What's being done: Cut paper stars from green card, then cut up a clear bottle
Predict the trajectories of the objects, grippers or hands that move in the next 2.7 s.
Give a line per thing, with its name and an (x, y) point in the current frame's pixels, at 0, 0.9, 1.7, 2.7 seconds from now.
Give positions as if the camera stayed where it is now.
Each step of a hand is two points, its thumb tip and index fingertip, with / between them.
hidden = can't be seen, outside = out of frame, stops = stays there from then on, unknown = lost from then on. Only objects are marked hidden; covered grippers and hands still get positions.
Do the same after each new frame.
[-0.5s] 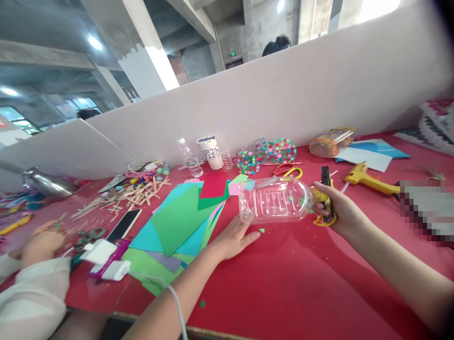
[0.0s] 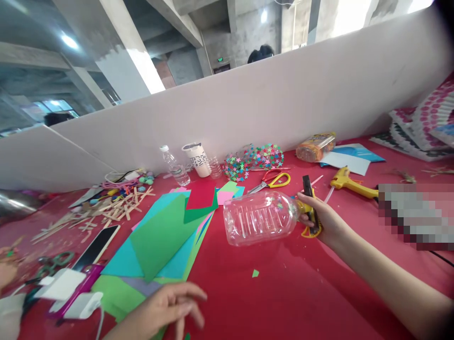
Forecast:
clear plastic bottle with yellow cap: (261, 218) (262, 228) (257, 220) (240, 220)
black and yellow utility knife: (310, 202) (296, 217) (289, 231) (284, 221)
left hand: (193, 304)/(207, 305) (248, 215)/(245, 206) (267, 238)/(239, 202) (246, 231)/(223, 208)
right hand: (297, 196)/(302, 203) (288, 206)/(285, 207) (271, 236)/(271, 206) (278, 212)/(282, 225)

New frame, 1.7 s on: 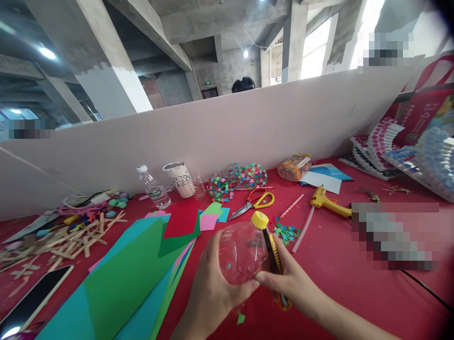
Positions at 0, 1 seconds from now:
clear plastic bottle with yellow cap: (242, 252) (225, 251)
black and yellow utility knife: (275, 264) (270, 250)
left hand: (253, 274)/(223, 231) (231, 265)/(206, 237)
right hand: (257, 274)/(257, 234) (264, 241)/(269, 255)

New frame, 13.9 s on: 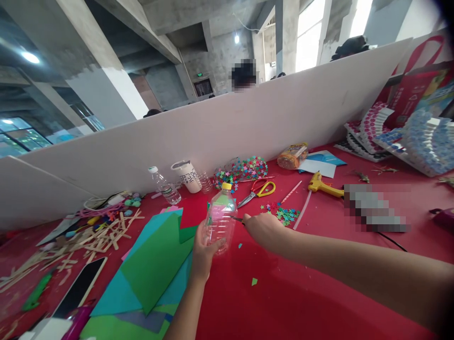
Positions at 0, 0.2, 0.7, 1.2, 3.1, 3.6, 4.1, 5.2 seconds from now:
clear plastic bottle with yellow cap: (221, 220) (218, 221) (223, 224) (223, 220) (225, 206) (237, 205) (222, 205) (222, 212)
black and yellow utility knife: (242, 220) (237, 222) (243, 225) (244, 223) hidden hidden (241, 206) (242, 205)
left hand: (221, 237)/(207, 220) (220, 238)/(206, 222) (223, 241)/(208, 222) (221, 239)/(209, 220) (229, 224)/(216, 212) (233, 222)/(223, 209) (222, 223)/(211, 214) (227, 232)/(211, 219)

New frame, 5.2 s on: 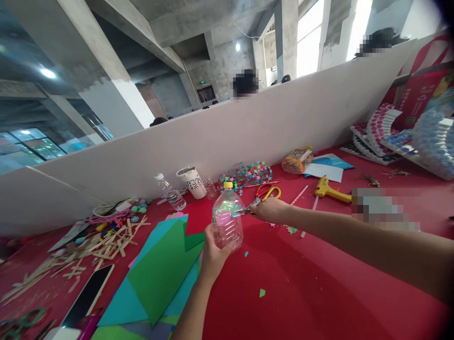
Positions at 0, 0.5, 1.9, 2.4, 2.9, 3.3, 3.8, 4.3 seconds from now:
clear plastic bottle with yellow cap: (228, 218) (225, 219) (222, 215) (229, 211) (216, 215) (222, 214) (225, 214) (229, 215)
black and yellow utility knife: (248, 211) (243, 214) (235, 224) (254, 228) (271, 232) (235, 227) (245, 221) (249, 223)
left hand: (232, 238)/(216, 225) (229, 241)/(216, 225) (233, 232)/(206, 219) (236, 229)/(215, 213) (229, 228)/(207, 218) (231, 234)/(209, 218) (232, 233)/(211, 216) (236, 234)/(210, 216)
right hand: (254, 220)/(252, 213) (253, 226)/(251, 218) (257, 242)/(251, 242) unknown

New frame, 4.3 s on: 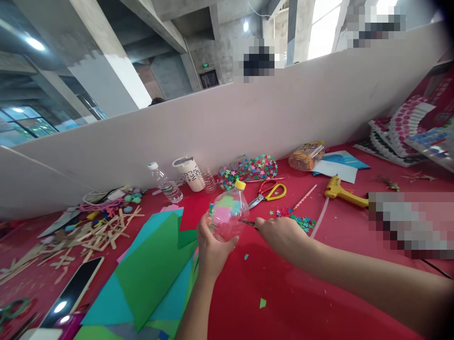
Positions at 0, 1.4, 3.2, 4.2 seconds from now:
clear plastic bottle with yellow cap: (229, 213) (229, 223) (237, 213) (231, 219)
black and yellow utility knife: (251, 224) (247, 227) (251, 221) (244, 231)
left hand: (237, 235)/(208, 214) (226, 240)/(218, 218) (239, 234)/(222, 224) (238, 240)/(220, 221)
right hand: (276, 235)/(265, 230) (260, 232)/(262, 232) (280, 233)/(267, 229) (268, 236)/(261, 236)

